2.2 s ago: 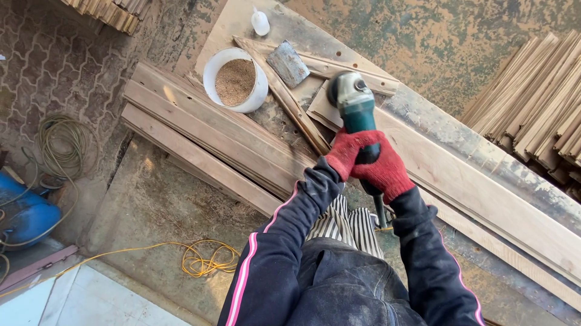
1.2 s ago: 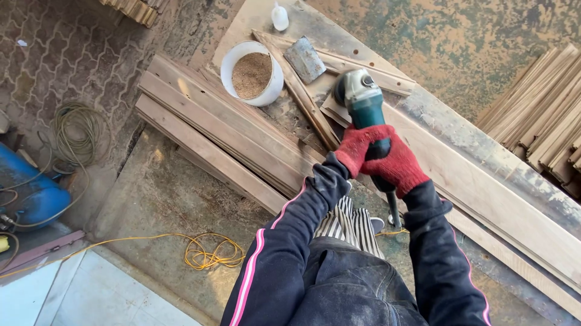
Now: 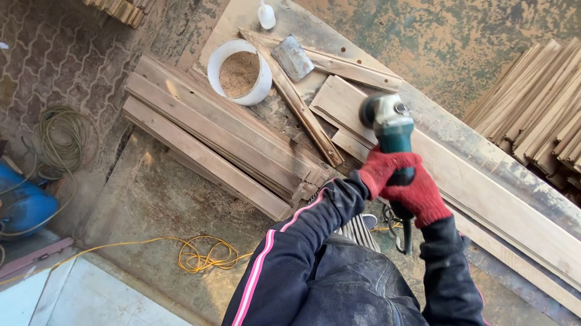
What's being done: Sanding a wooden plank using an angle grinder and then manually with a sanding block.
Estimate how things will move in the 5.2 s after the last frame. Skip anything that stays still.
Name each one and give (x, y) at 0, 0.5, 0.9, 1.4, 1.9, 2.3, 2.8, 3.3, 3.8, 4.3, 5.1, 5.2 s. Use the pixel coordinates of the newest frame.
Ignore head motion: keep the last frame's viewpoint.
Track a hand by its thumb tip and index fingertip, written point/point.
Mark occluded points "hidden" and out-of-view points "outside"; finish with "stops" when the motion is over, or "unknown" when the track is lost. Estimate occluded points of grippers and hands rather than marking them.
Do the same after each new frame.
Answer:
teal angle grinder: (395, 140) (410, 156) (381, 105) (435, 181) (350, 114) (371, 129) (393, 146) (450, 190) (362, 137) (386, 161) (375, 169) (365, 151)
left hand: (414, 153)/(401, 142) (428, 177)/(417, 170) (404, 118)/(388, 110) (453, 199)/(437, 183) (374, 128)/(361, 119) (393, 141)/(378, 131) (417, 162)/(403, 150) (471, 214)/(453, 195) (388, 153)/(373, 142) (406, 178)/(392, 166) (396, 185)/(383, 173) (384, 165)/(370, 155)
right hand: (370, 188)/(393, 167) (400, 205)/(405, 184) (370, 160)/(387, 141) (400, 224)/(421, 210) (341, 170)/(362, 145) (353, 179)/(373, 157) (372, 193)/(393, 171) (409, 230)/(429, 216) (348, 190)/(369, 161) (359, 211)/(381, 187) (354, 215)/(377, 189) (345, 198)/(367, 170)

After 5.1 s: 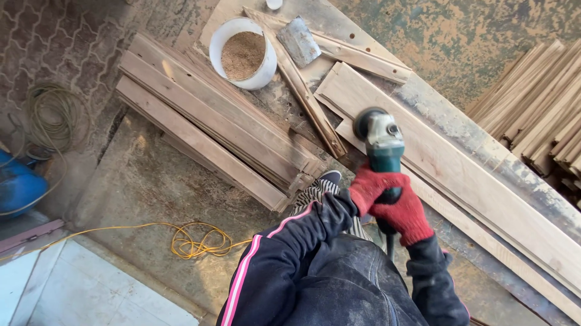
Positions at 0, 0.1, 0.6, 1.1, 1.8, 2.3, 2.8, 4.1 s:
teal angle grinder: (385, 158) (375, 139) (407, 145) (392, 122) (432, 160) (361, 88) (438, 152) (449, 167)
left hand: (405, 176)/(392, 164) (394, 155)/(381, 145) (427, 165)/(414, 152) (415, 139)/(400, 129) (452, 180)/(435, 164) (385, 103)/(369, 98) (456, 178)/(444, 163) (457, 204)/(443, 178)
right hand: (359, 204)/(385, 180) (351, 186)/(376, 159) (373, 194)/(399, 172) (361, 171)/(384, 149) (395, 203)/(417, 190) (343, 140)/(366, 113) (395, 189)/(418, 177) (404, 194)/(415, 192)

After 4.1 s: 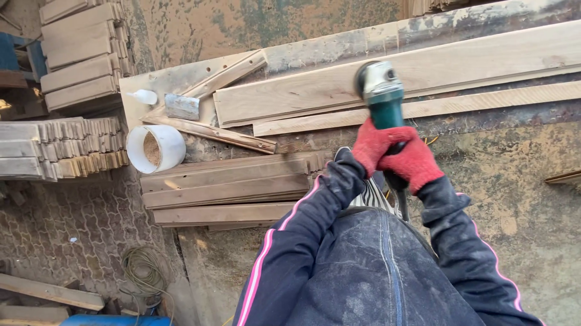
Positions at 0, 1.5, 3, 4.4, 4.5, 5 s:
teal angle grinder: (386, 109) (307, 121) (291, 139) (350, 130) (326, 134) (278, 134)
left hand: (417, 134)/(394, 118) (340, 131)/(322, 126) (325, 149)/(310, 145) (384, 148)/(360, 134) (359, 148)/(337, 137) (306, 145)/(300, 142)
right hand: (374, 163)/(387, 148) (312, 173)/(323, 149) (303, 191)/(309, 164) (345, 185)/(358, 168) (323, 187)/(334, 168) (293, 182)/(293, 160)

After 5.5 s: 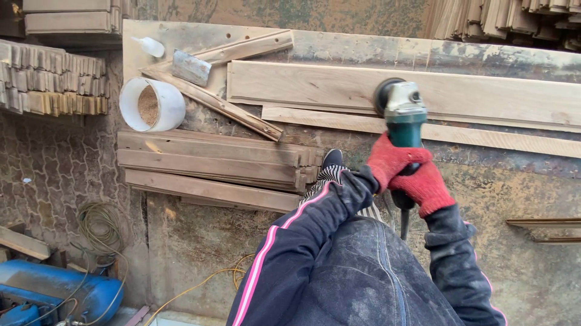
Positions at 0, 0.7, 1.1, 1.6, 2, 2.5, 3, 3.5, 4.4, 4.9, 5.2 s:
teal angle grinder: (405, 129) (321, 105) (524, 143) (566, 151) (513, 152) (576, 253) outside (434, 140) (364, 130) (397, 128) (457, 136)
long wide pale wooden plank: (428, 96) (428, 96) (428, 96) (428, 96) (428, 96) (413, 92) (472, 104) (443, 107) stops
left hand: (434, 156)/(411, 136) (349, 121)/(332, 114) (555, 172)/(523, 151) outside/(558, 160) (520, 180)/(497, 149) (502, 97)/(503, 70) (530, 131)/(517, 99) (465, 160)/(445, 145) (390, 141)/(378, 133) (423, 142)/(409, 132) (478, 160)/(461, 142)
right hand: (377, 182)/(397, 167) (330, 159)/(338, 133) (470, 184)/(486, 177) (511, 192)/(526, 187) (460, 200)/(482, 174) (510, 263)/(526, 246) (542, 256)/(559, 230) (409, 193)/(432, 172) (351, 181)/(373, 158) (374, 177)/(397, 155) (415, 182)/(441, 169)

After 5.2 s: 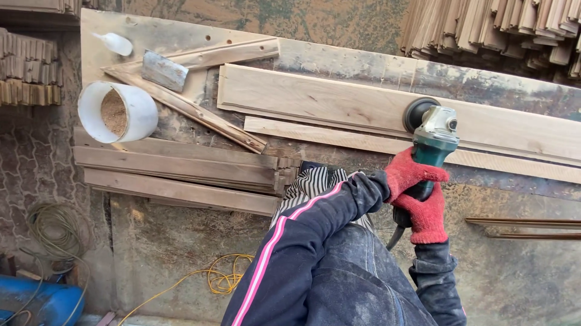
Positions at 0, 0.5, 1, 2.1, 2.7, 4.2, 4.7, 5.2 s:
teal angle grinder: (430, 152) (342, 126) (282, 108) (421, 147) (361, 132) (237, 96) (456, 144) outside
left hand: (449, 179)/(434, 158) (366, 142)/(357, 135) (308, 120)/(303, 116) (444, 175)/(431, 158) (398, 152)/(380, 138) (269, 100)/(267, 98) (473, 170)/(461, 159) (572, 311)/(571, 291)
right hand: (389, 196)/(413, 183) (324, 183)/(348, 159) (277, 167)/(299, 138) (379, 193)/(404, 177) (339, 181)/(365, 152) (252, 154)/(269, 118) (404, 179)/(428, 171) (489, 293)/(534, 284)

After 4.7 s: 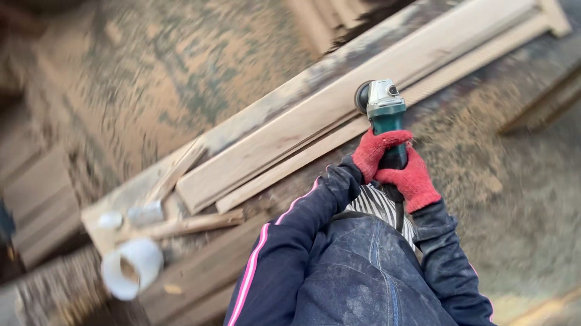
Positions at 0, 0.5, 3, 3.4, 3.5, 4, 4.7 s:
teal angle grinder: (388, 123) outside hidden hidden hidden hidden hidden
gray sanding block: (145, 214) (145, 214) (145, 214) (187, 224) (185, 225) (177, 232) (392, 135)
left hand: (411, 135)/(401, 131) outside/(573, 178) (229, 219)/(202, 242) (201, 213)/(174, 234) (194, 219)/(178, 230) (191, 227)/(177, 233) (332, 166)/(314, 157)
right hand: (372, 175)/(390, 153) (501, 229)/(541, 192) unknown

